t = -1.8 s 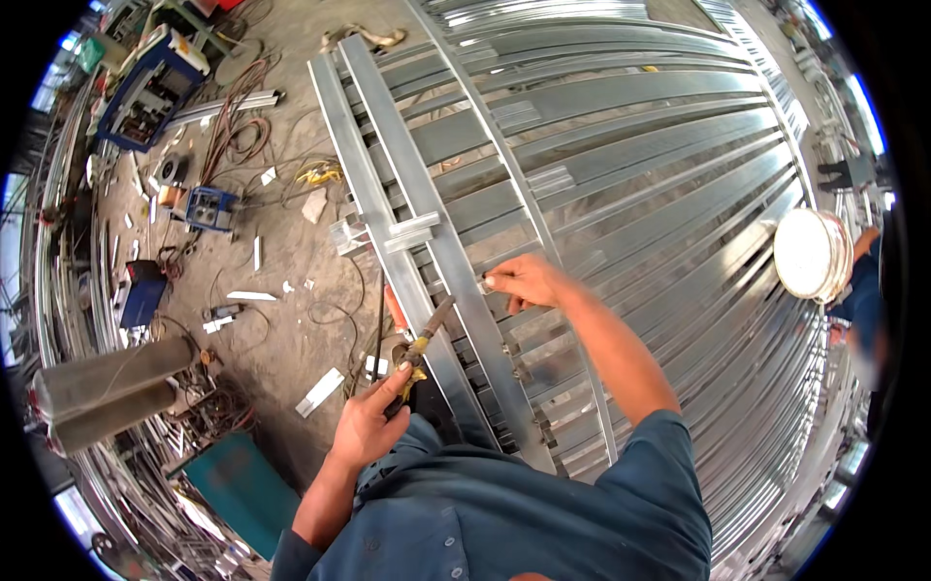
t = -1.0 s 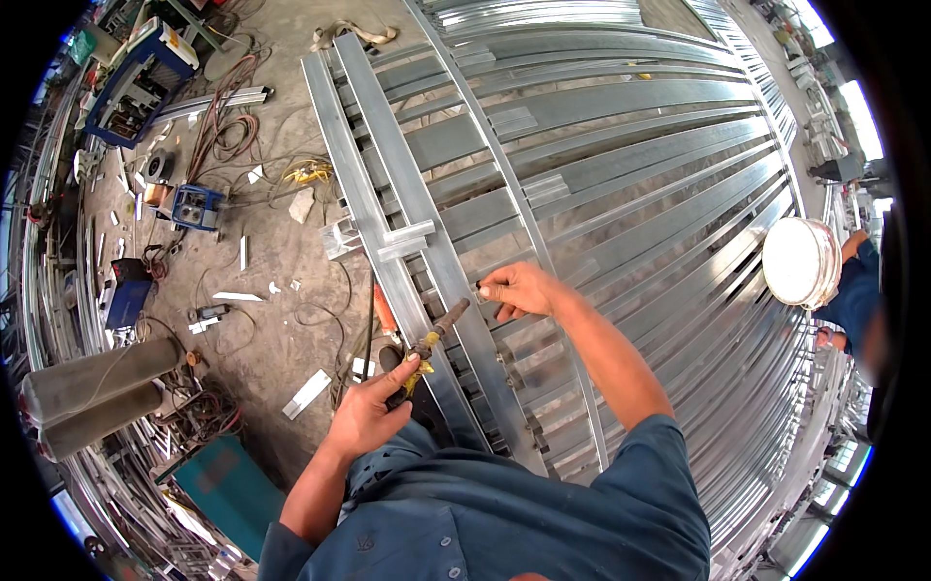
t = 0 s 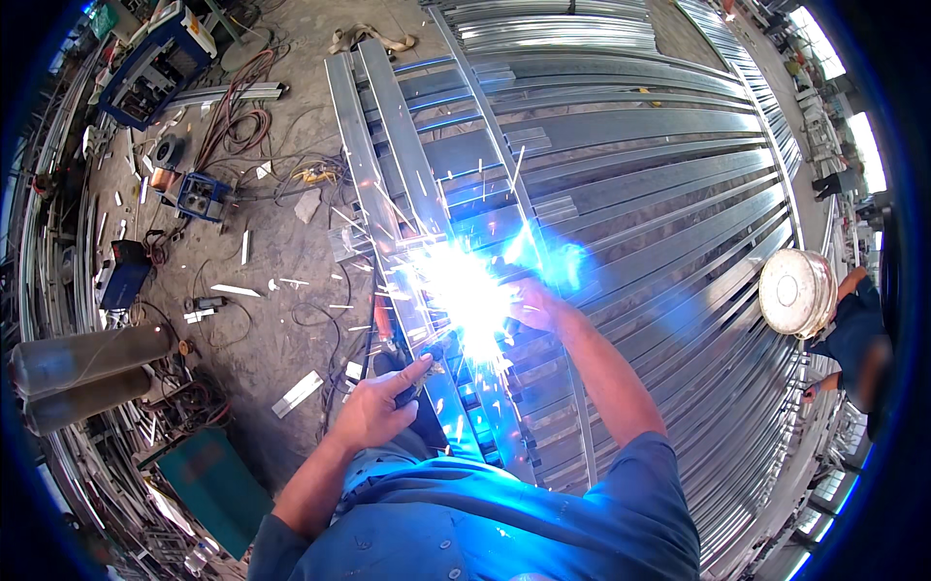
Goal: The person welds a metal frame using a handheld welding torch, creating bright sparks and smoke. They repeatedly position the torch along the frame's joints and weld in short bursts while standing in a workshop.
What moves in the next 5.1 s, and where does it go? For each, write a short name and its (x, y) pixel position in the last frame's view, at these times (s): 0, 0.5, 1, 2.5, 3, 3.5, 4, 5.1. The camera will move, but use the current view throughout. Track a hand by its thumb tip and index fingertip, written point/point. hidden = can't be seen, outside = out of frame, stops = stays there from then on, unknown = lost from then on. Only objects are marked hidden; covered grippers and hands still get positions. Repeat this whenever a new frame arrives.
yellow-handled welding torch: (429, 360) (434, 355) (434, 358) (374, 353) (342, 352) (283, 310) (323, 319) (365, 319)
short metal tube piece: (422, 241) (422, 241) (422, 241) (422, 241) (410, 244) (478, 248) (492, 276) (482, 283)
left hand: (411, 407)/(427, 356) (413, 408)/(430, 358) (413, 412)/(427, 360) (372, 416)/(364, 369) (341, 417)/(329, 368) (287, 377)/(269, 328) (321, 380)/(309, 330) (355, 381)/(354, 332)
right hand: (502, 309)/(490, 300) (486, 303)/(484, 306) (486, 304)/(488, 307) (467, 251)/(473, 243) (417, 263)/(417, 258) (468, 260)/(481, 243) (483, 278)/(498, 266) (483, 279)/(478, 279)

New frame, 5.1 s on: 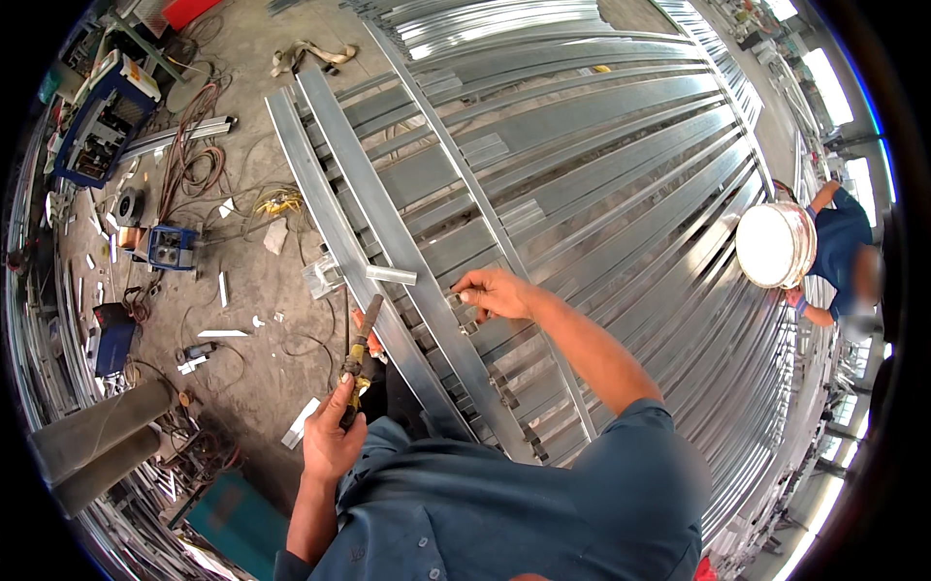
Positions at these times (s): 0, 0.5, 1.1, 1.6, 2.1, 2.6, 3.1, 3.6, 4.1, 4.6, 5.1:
yellow-handled welding torch: (355, 359) (365, 355) (408, 354) (413, 353) (413, 356) (407, 355) (417, 355) (413, 360) (405, 357) (327, 358) (223, 374)
left hand: (359, 418)/(347, 375) (366, 413)/(358, 368) (393, 409)/(402, 361) (396, 406)/(405, 359) (397, 406)/(409, 357) (391, 414)/(402, 365) (398, 412)/(413, 365) (398, 411)/(417, 364) (387, 413)/(401, 366) (341, 411)/(321, 370) (255, 421)/(213, 385)
right hand: (460, 295)/(456, 293) (459, 294)/(455, 292) (464, 294)/(459, 291) (466, 297)/(460, 294) (469, 294)/(463, 295) (463, 296)/(458, 293) (465, 297)/(460, 293) (498, 300)/(482, 279) (462, 297)/(455, 293) (531, 217)/(528, 215) (574, 218)/(571, 217)

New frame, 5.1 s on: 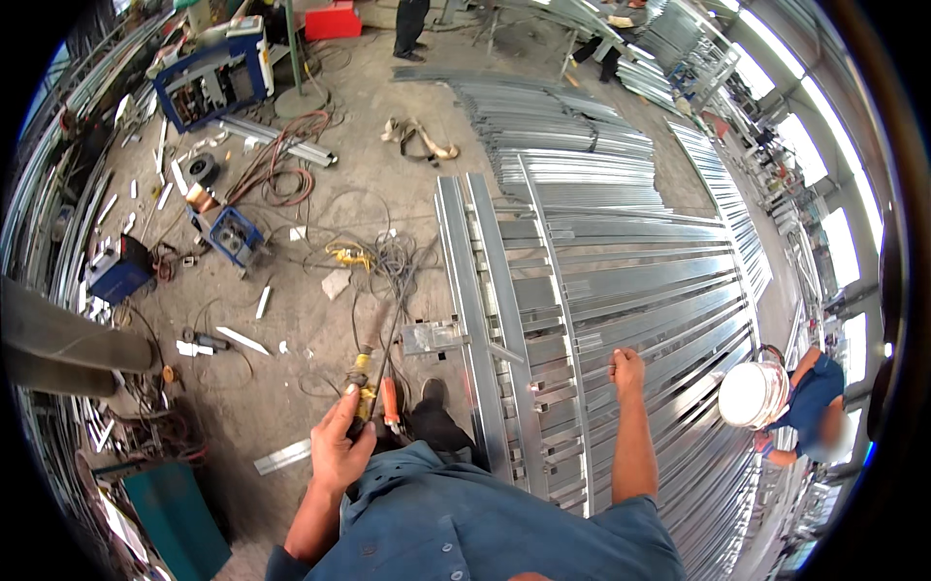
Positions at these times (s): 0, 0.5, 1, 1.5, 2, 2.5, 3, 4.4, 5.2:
yellow-handled welding torch: (359, 378) (278, 358) (390, 306) (434, 273) (289, 162) (255, 211) (272, 216) (298, 209) (314, 208)
short metal tube piece: hidden hidden hidden hidden hidden hidden hidden (611, 314) (597, 348)
left hand: (365, 428)/(350, 383) (296, 411)/(271, 366) (392, 378)/(388, 312) (410, 335)/(437, 270) (310, 214)/(279, 159) (285, 254)/(243, 213) (302, 260)/(262, 212) (321, 261)/(284, 210) (338, 259)/(304, 204)
right hand: (614, 353)/(612, 352) (600, 353)/(599, 350) (396, 384)/(378, 345) (413, 330)/(398, 315) (566, 327)/(571, 327) (570, 350)/(594, 334) (570, 352)/(596, 336) (630, 322)/(607, 302) (622, 352)/(603, 351)

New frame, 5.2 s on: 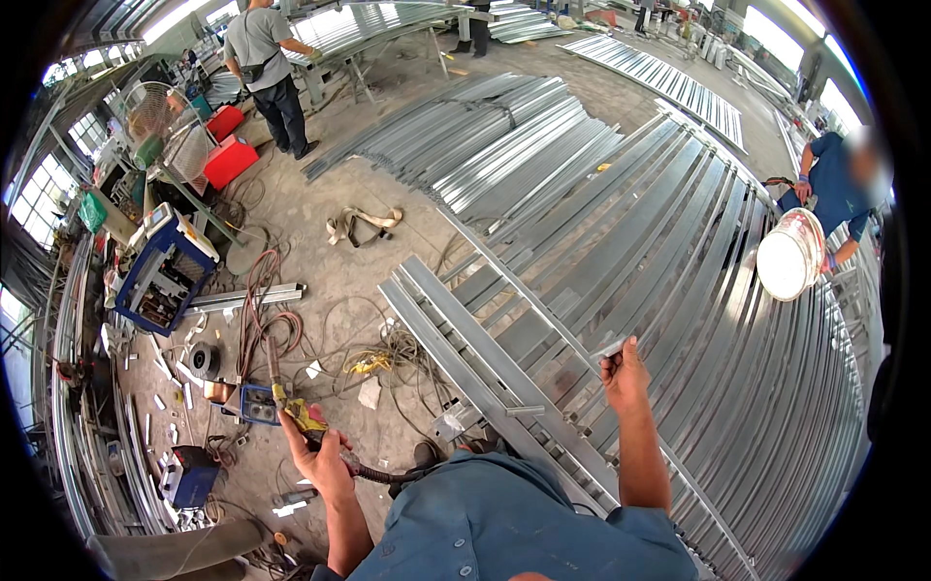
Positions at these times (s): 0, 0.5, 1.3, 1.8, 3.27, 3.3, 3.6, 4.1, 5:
yellow-handled welding torch: (288, 407) (288, 412) (307, 420) (296, 410) (412, 413) (414, 414) (427, 414) (448, 421) (457, 422)
short metal tube piece: (611, 349) (570, 353) (541, 383) stops
left hand: (331, 434)/(279, 407) (329, 438)/(279, 412) (345, 446)/(295, 418) (334, 437)/(285, 410) (420, 459)/(400, 410) (422, 461)/(403, 411) (430, 464)/(415, 413) (444, 466)/(438, 420) (457, 468)/(448, 425)
right hand: (636, 338)/(618, 347) (565, 351)/(563, 352) (541, 387)/(535, 374) (549, 392)/(538, 377) (544, 385)/(535, 382) stops

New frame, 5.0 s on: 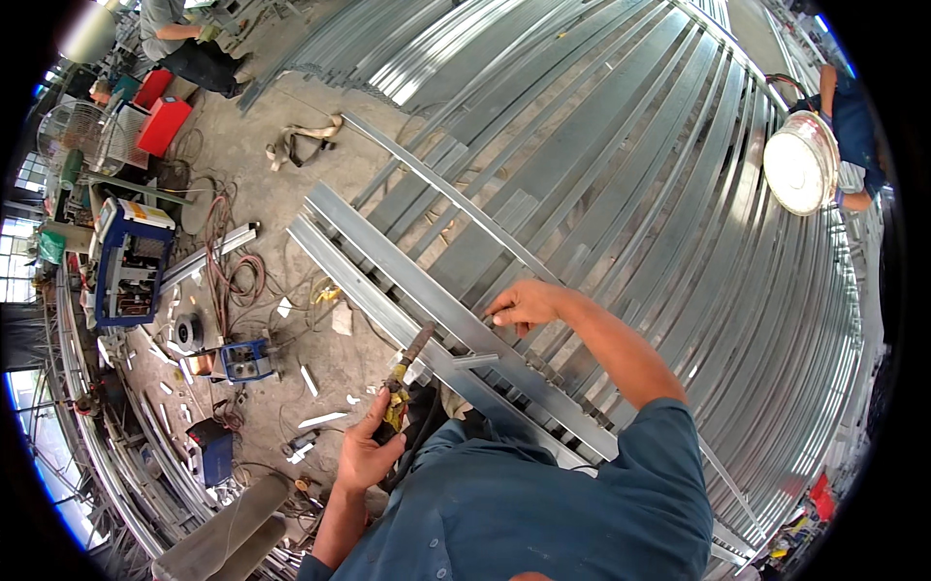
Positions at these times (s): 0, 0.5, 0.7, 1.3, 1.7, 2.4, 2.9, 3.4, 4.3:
yellow-handled welding torch: (394, 385) (396, 387) (394, 386) (432, 390) (450, 381) stops
left hand: (402, 439)/(384, 390) (399, 436)/(382, 383) (400, 439)/(384, 385) (429, 439)/(421, 395) (442, 430)/(441, 385) (445, 426)/(447, 380) stops

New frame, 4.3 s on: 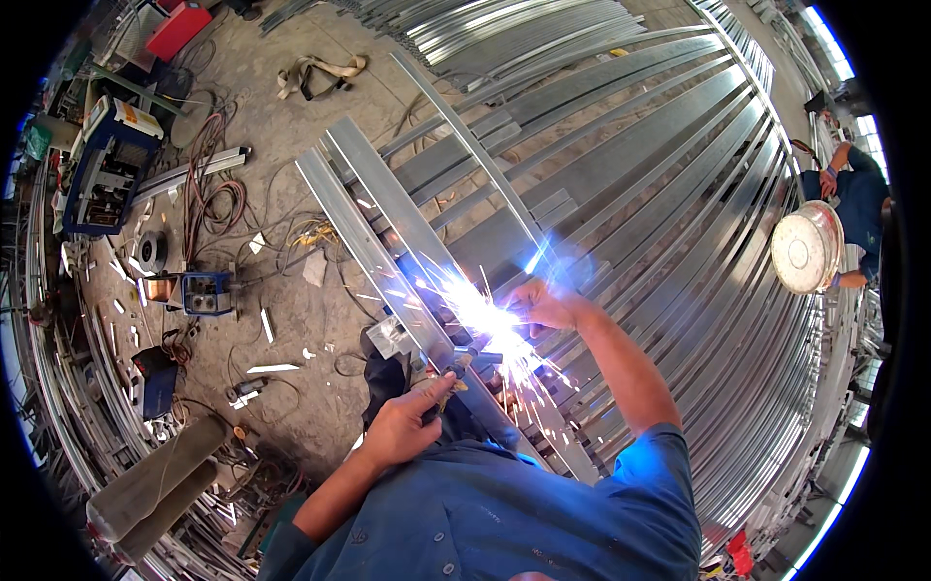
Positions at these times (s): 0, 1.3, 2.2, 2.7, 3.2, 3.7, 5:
yellow-handled welding torch: (455, 372) (400, 357) (379, 343) (382, 340) (385, 341) (386, 335) (377, 345)
short metal tube piece: (484, 355) (484, 355) (498, 285) (490, 291) (492, 298) (489, 296) (477, 291)
left hand: (435, 420)/(452, 374) (395, 412)/(394, 364) (377, 401)/(369, 352) (381, 397)/(372, 347) (382, 397)/(373, 346) (384, 392)/(376, 343) (378, 401)/(365, 351)
right hand: (509, 315)/(499, 309) (576, 297)/(588, 283) (495, 290)/(495, 265) (492, 295)/(487, 279) (499, 295)/(487, 286) (491, 296)/(485, 289) (482, 295)/(478, 289)

